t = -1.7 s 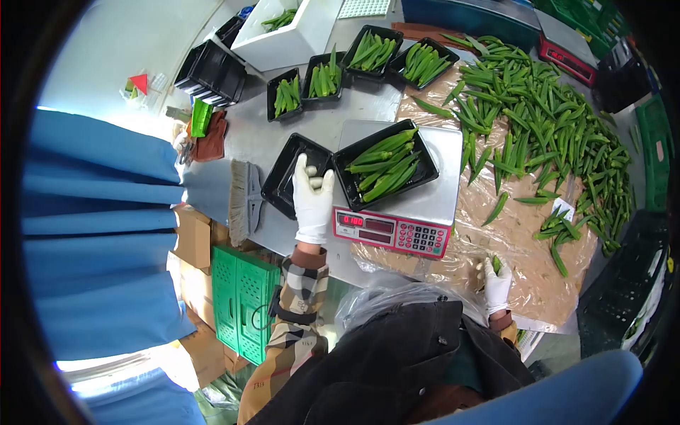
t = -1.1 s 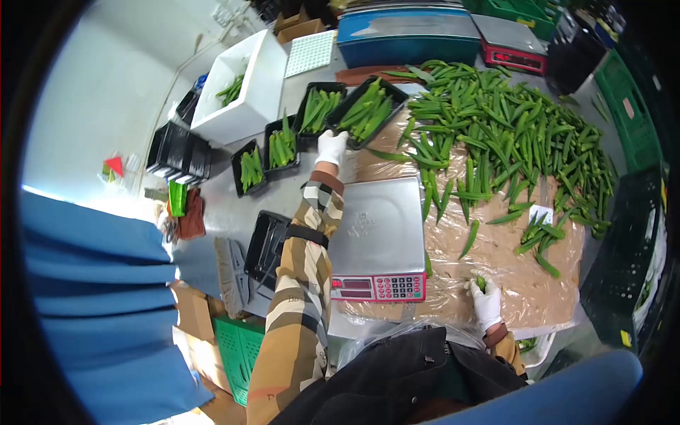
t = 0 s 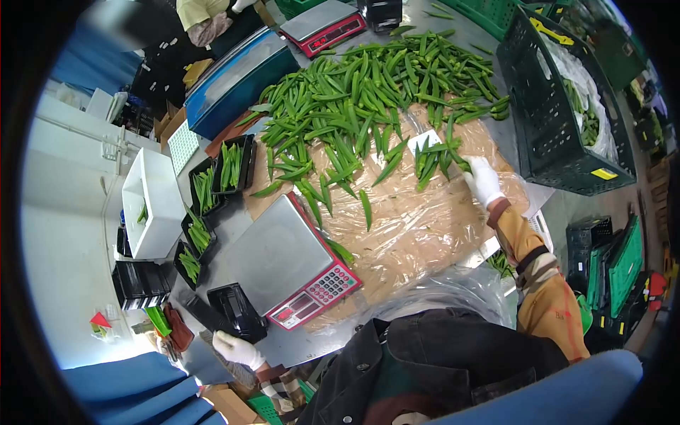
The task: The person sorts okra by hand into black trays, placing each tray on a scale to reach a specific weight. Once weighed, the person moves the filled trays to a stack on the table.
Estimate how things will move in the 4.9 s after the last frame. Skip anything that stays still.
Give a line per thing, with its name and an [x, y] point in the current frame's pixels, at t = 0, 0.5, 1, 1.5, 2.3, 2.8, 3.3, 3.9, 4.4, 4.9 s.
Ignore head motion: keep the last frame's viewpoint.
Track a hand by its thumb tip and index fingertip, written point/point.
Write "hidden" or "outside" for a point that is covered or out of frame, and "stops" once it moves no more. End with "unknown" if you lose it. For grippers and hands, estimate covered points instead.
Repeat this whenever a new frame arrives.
black plastic tray: [204, 311] [272, 277] [267, 250] [267, 250] [267, 250] [267, 250] [267, 250] [267, 250] [267, 250] [265, 236]
bunch of okra: [437, 159] [433, 159] [430, 164] [436, 160] [367, 210] [267, 250] [267, 250] [267, 250] [267, 250] [265, 238]
left hand: [219, 333]/[216, 332] [324, 241]/[317, 222] [394, 167]/[393, 151] [427, 161]/[423, 149] [363, 213]/[344, 192] [233, 260]/[240, 252] [229, 324]/[232, 315] [249, 289]/[241, 283] [221, 312]/[216, 306] [251, 268]/[251, 261]
right hand: [466, 174]/[464, 159] [447, 149]/[453, 141] [439, 159]/[460, 134] [445, 138]/[464, 128] [371, 213]/[364, 208] [289, 237]/[284, 227] [365, 220]/[368, 196] [280, 265]/[282, 244] [384, 229]/[384, 232] [384, 227]/[384, 231]

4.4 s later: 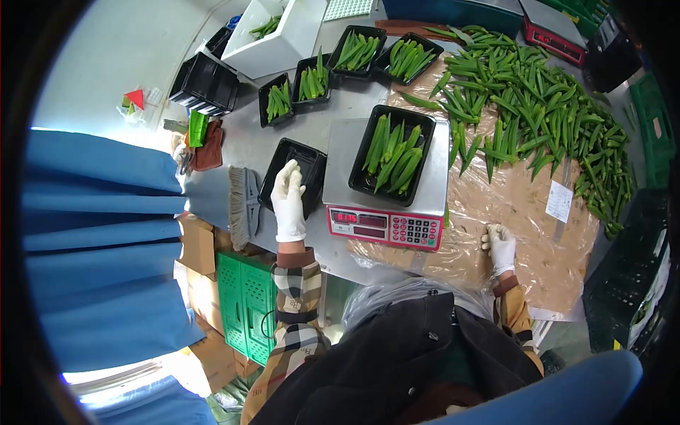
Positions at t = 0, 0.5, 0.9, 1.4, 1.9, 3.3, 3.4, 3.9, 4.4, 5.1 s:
black plastic tray: [392, 154] [407, 137] [415, 56] [563, 19] stops
black plastic tray: [294, 176] [294, 176] [294, 176] [296, 177] [255, 159] [386, 174] stops
bunch of okra: [392, 155] [402, 143] [406, 63] [409, 58] [409, 58] [409, 58] [409, 58] [409, 58] hidden hidden
left hand: [296, 172]/[294, 162] [364, 156]/[366, 149] [371, 65]/[371, 61] [304, 166]/[299, 160] [271, 181]/[273, 176] [530, 121]/[513, 101] [536, 129]/[524, 113] [497, 198]/[504, 170] [489, 195]/[473, 161] [509, 235]/[511, 207]
right hand: [490, 228]/[487, 229] [491, 226]/[488, 229] [490, 228]/[488, 230] [491, 228]/[488, 230] [492, 230]/[489, 233] [549, 126]/[551, 134] [553, 132]/[544, 135] [580, 237]/[586, 229] [563, 229]/[570, 219] [516, 245]/[532, 226]

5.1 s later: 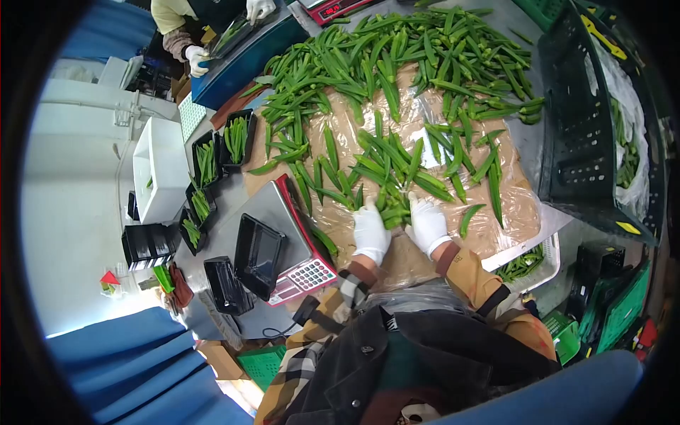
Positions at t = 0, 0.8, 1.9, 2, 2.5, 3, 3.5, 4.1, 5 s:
bunch of okra: [392, 206] [365, 230] [247, 250] stops
left hand: [390, 225]/[372, 200] [377, 239]/[377, 228] [242, 266]/[234, 247] [240, 260]/[234, 246] [211, 299]/[207, 295] [243, 280]/[236, 278] [226, 261]/[208, 244] [228, 291]/[228, 284] [237, 247]/[232, 239]
right hand: [411, 224]/[413, 196] [494, 204]/[509, 181] [244, 270]/[243, 249] [246, 276]/[251, 254] [387, 244]/[383, 238] [383, 242]/[380, 241] stops

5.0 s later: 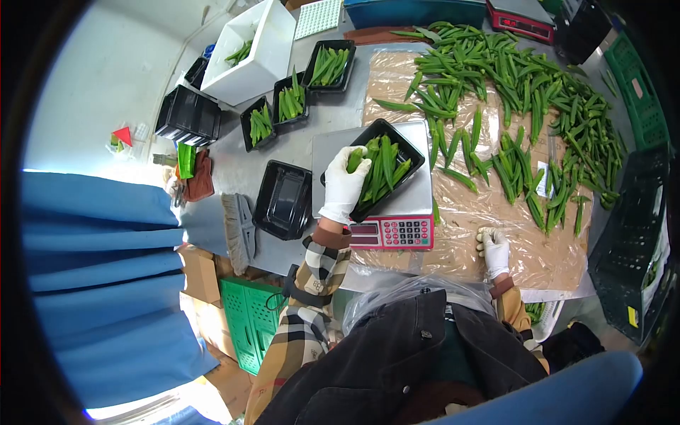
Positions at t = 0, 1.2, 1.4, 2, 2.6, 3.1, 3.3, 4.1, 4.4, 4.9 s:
black plastic tray: [375, 170] [375, 170] [375, 170] [375, 170] [375, 170] [375, 170] [375, 170] [372, 63] outside outside
bunch of okra: [380, 168] [380, 168] [380, 168] [380, 168] [380, 168] [380, 168] [380, 168] [394, 58] [418, 60] [418, 60]
okra pod: hidden [276, 205] [305, 198] [356, 163] [329, 157] [263, 210] [313, 199] hidden hidden [278, 207]
left hand: [366, 163]/[362, 151] [284, 193]/[281, 185] [308, 185]/[310, 178] [353, 176]/[347, 166] [333, 165]/[326, 167] [263, 196]/[264, 192] [325, 190]/[323, 199] [377, 69]/[380, 75] [369, 104]/[367, 106] [291, 207]/[291, 208]

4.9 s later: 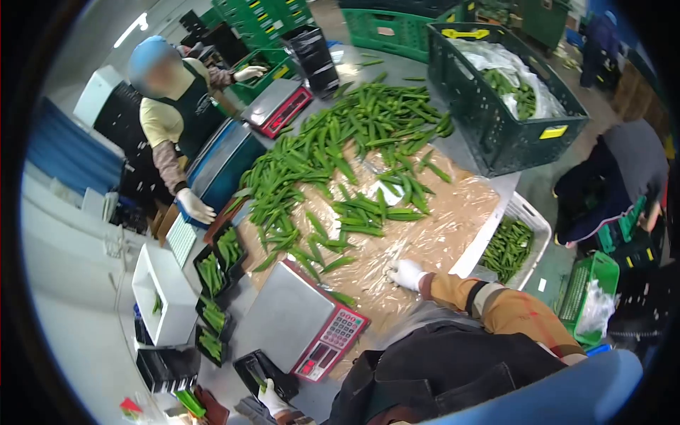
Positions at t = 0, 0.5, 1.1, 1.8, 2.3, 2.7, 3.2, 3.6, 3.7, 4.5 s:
black plastic tray: [265, 376] [276, 331] [277, 335] stops
bunch of okra: [362, 214] [362, 214] [355, 213] [373, 221] [330, 279] [269, 334] [268, 343] [268, 343] [268, 343] [276, 342]
okra pod: [262, 385] [293, 347] [346, 221] hidden hidden hidden hidden hidden hidden hidden
left hand: [269, 378]/[271, 379] [294, 351]/[288, 348] [342, 230]/[337, 223] [351, 223]/[355, 216] [324, 285]/[311, 271] [261, 340]/[251, 324] [247, 382]/[242, 375] [254, 359]/[245, 355] [255, 350]/[246, 345] [276, 368]/[265, 365]
right hand: [388, 273]/[385, 274] [386, 274]/[385, 274] [360, 225]/[356, 188] [385, 206]/[377, 205] [326, 289]/[316, 277] [270, 341]/[271, 323] [382, 275]/[377, 271] stops

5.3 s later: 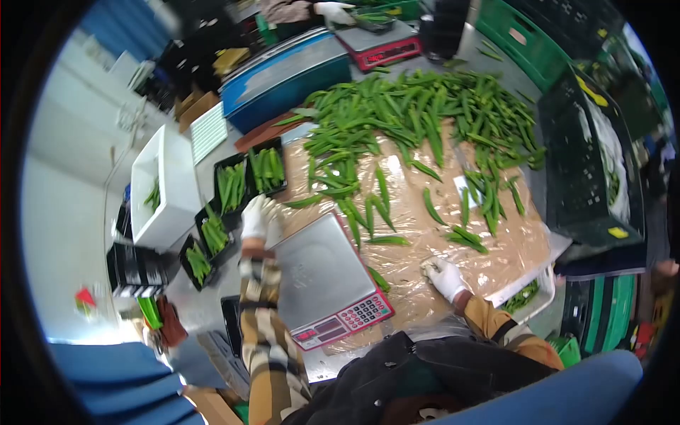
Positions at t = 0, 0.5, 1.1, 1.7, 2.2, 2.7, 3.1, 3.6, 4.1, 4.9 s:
black plastic tray: [234, 324] [249, 326] [280, 295] stops
bunch of okra: [465, 239] [457, 236] [475, 241] [482, 192] [514, 190] [518, 202] [466, 250] [427, 311] [395, 303] [278, 299]
left hand: [260, 198]/[263, 194] [264, 331]/[263, 329] [291, 325]/[288, 321] [416, 218]/[412, 205] [450, 203]/[448, 191] [466, 220]/[465, 207] [467, 248]/[466, 234] [429, 333]/[420, 305] [405, 315]/[392, 294] [228, 332]/[230, 320]
right hand: [426, 268]/[423, 265] [463, 247]/[468, 233] [490, 247]/[476, 245] [485, 202]/[500, 194] [518, 202]/[527, 190] [519, 199]/[520, 192] [483, 247]/[471, 237] [445, 317]/[431, 308] [402, 323]/[395, 294] [432, 273]/[428, 259]

